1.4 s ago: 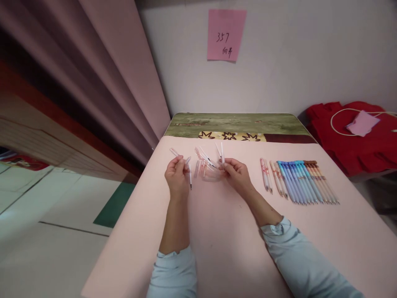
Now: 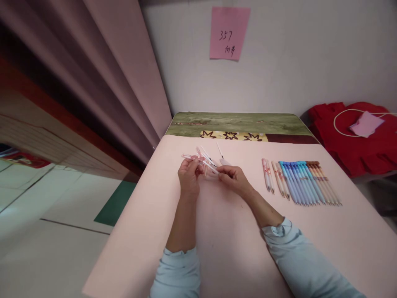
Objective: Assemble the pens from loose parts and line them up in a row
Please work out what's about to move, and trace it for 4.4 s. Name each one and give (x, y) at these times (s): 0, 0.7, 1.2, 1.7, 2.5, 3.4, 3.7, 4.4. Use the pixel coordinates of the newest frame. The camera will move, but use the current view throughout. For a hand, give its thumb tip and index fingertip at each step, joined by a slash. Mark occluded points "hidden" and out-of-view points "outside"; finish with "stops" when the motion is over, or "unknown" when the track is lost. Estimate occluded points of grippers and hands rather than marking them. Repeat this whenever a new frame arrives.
pink patterned pen upper barrel: (192, 157) (195, 158) (199, 158) (201, 160) stops
left hand: (200, 159)/(198, 159) (205, 161)/(203, 162) (209, 161)/(207, 162) stops
right hand: (219, 175)/(214, 174) (218, 172)/(217, 169) (218, 172)/(217, 171) (217, 171)/(221, 169) (219, 168)/(220, 172) stops

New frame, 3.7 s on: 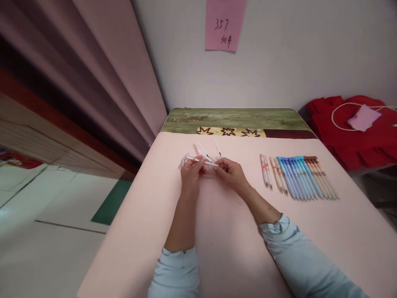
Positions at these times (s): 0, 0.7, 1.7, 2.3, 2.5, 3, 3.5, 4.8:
left hand: (205, 160)/(202, 158) (205, 160)/(202, 158) (205, 160)/(202, 158) (206, 158)/(206, 161) (207, 157)/(206, 162) (206, 158)/(206, 165) (207, 157)/(207, 163) (210, 160)/(207, 168)
right hand: (214, 168)/(215, 168) (214, 168)/(215, 168) (214, 169)/(215, 168) (219, 163)/(216, 169) (215, 168)/(218, 167) (218, 162)/(217, 175) (218, 161)/(215, 170) (210, 169)/(210, 174)

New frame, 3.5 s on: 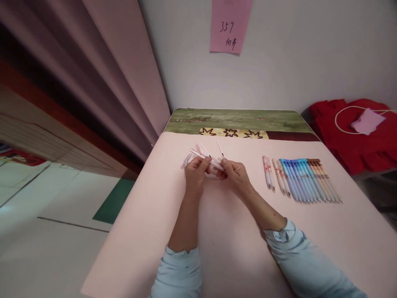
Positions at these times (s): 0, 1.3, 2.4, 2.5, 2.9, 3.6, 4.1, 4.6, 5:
white pen lower barrel with refill: (216, 166) (213, 165) hidden hidden hidden (273, 179) stops
pink patterned pen upper barrel: (199, 155) (202, 154) (269, 162) stops
left hand: (210, 158)/(210, 163) (213, 160)/(210, 169) (171, 157)/(177, 161) (173, 158)/(176, 161) (176, 160)/(177, 161) (199, 164)/(199, 167) (206, 169)/(204, 171) stops
right hand: (221, 161)/(218, 171) (213, 170)/(213, 174) (270, 169)/(271, 172) (264, 168)/(263, 170) (229, 154)/(230, 157) (231, 159)/(231, 162) (230, 156)/(229, 159) stops

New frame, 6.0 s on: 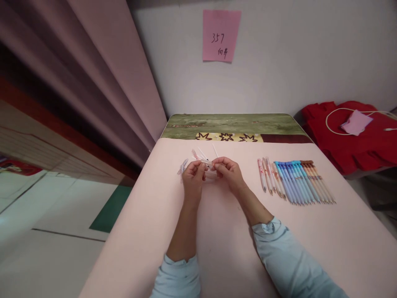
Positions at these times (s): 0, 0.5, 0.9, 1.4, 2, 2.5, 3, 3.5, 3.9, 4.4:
beige pen lower barrel: (213, 165) (230, 159) (218, 165) (214, 163) (228, 157) stops
white pen refill: (203, 154) (203, 154) (203, 154) (203, 154) (203, 154) (203, 154) (203, 154) (199, 146) (237, 157) (195, 161)
left hand: (206, 164)/(205, 165) (180, 163)/(183, 165) (194, 161)/(194, 166) (197, 162)/(195, 164) (173, 163)/(172, 166) (171, 171)/(172, 167) (173, 170)/(172, 168) (173, 168)/(173, 167) (188, 164)/(189, 163) (199, 162)/(199, 165)
right hand: (215, 165)/(214, 164) (233, 154)/(228, 159) (218, 162)/(217, 164) (217, 164)/(215, 164) (233, 159)/(234, 160) (229, 160)/(229, 163) (210, 155)/(209, 156) (204, 150)/(206, 150) (230, 166)/(233, 166) (230, 162)/(228, 164)

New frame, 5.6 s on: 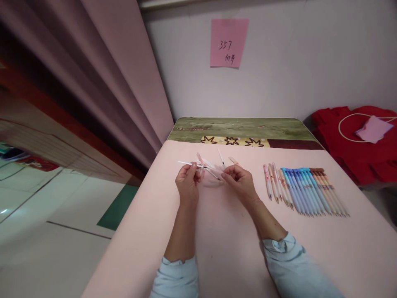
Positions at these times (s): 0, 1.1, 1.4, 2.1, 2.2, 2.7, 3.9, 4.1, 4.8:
white pen refill: (192, 164) (210, 165) (204, 163) (223, 158) (224, 158) (235, 155) (208, 172) (207, 173) hidden
pale lavender pen lower barrel: (219, 171) (219, 170) (237, 168) (227, 168) (227, 168) (234, 166) (216, 177) (215, 178) (217, 171)
pale lavender pen upper barrel: (184, 176) (184, 176) (184, 176) (184, 176) (184, 176) (185, 175) (189, 164) (192, 165) (198, 166)
left hand: (197, 164)/(195, 168) (213, 170)/(212, 167) (209, 168)/(205, 165) (182, 170)/(179, 172) (182, 172)/(179, 174) (186, 176)/(184, 177) (190, 164)/(190, 164) (193, 165)/(190, 164) (201, 166)/(199, 166)
right hand: (222, 175)/(224, 176) (219, 177)/(218, 175) (238, 164)/(236, 165) (225, 171)/(226, 170) (227, 169)/(227, 168) (233, 166)/(233, 164) (219, 185)/(216, 183) (219, 184)/(217, 183) (220, 174)/(223, 172)

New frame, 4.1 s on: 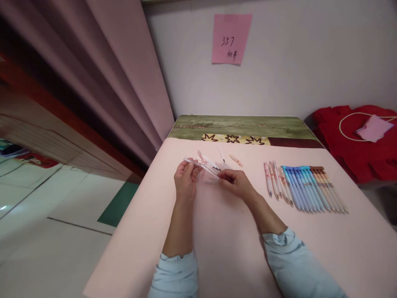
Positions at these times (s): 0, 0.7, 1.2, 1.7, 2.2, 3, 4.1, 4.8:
pale lavender pen lower barrel: (216, 175) (218, 168) (218, 168) (219, 168) (217, 168) (218, 170) (259, 179) (262, 178)
pale lavender pen upper barrel: (193, 162) (199, 163) (200, 163) (200, 162) (200, 163) (201, 163) (253, 166) (258, 167)
left hand: (194, 161)/(192, 161) (202, 163)/(200, 163) (203, 163)/(201, 163) (203, 163)/(201, 163) (204, 163)/(202, 163) (205, 163)/(204, 164) (195, 161)/(194, 163) unknown
right hand: (220, 181)/(217, 180) (221, 170)/(224, 170) (224, 168)/(223, 167) (221, 170)/(222, 171) (222, 170)/(220, 173) (222, 169)/(220, 177) (256, 181)/(257, 183) (251, 169)/(250, 171)

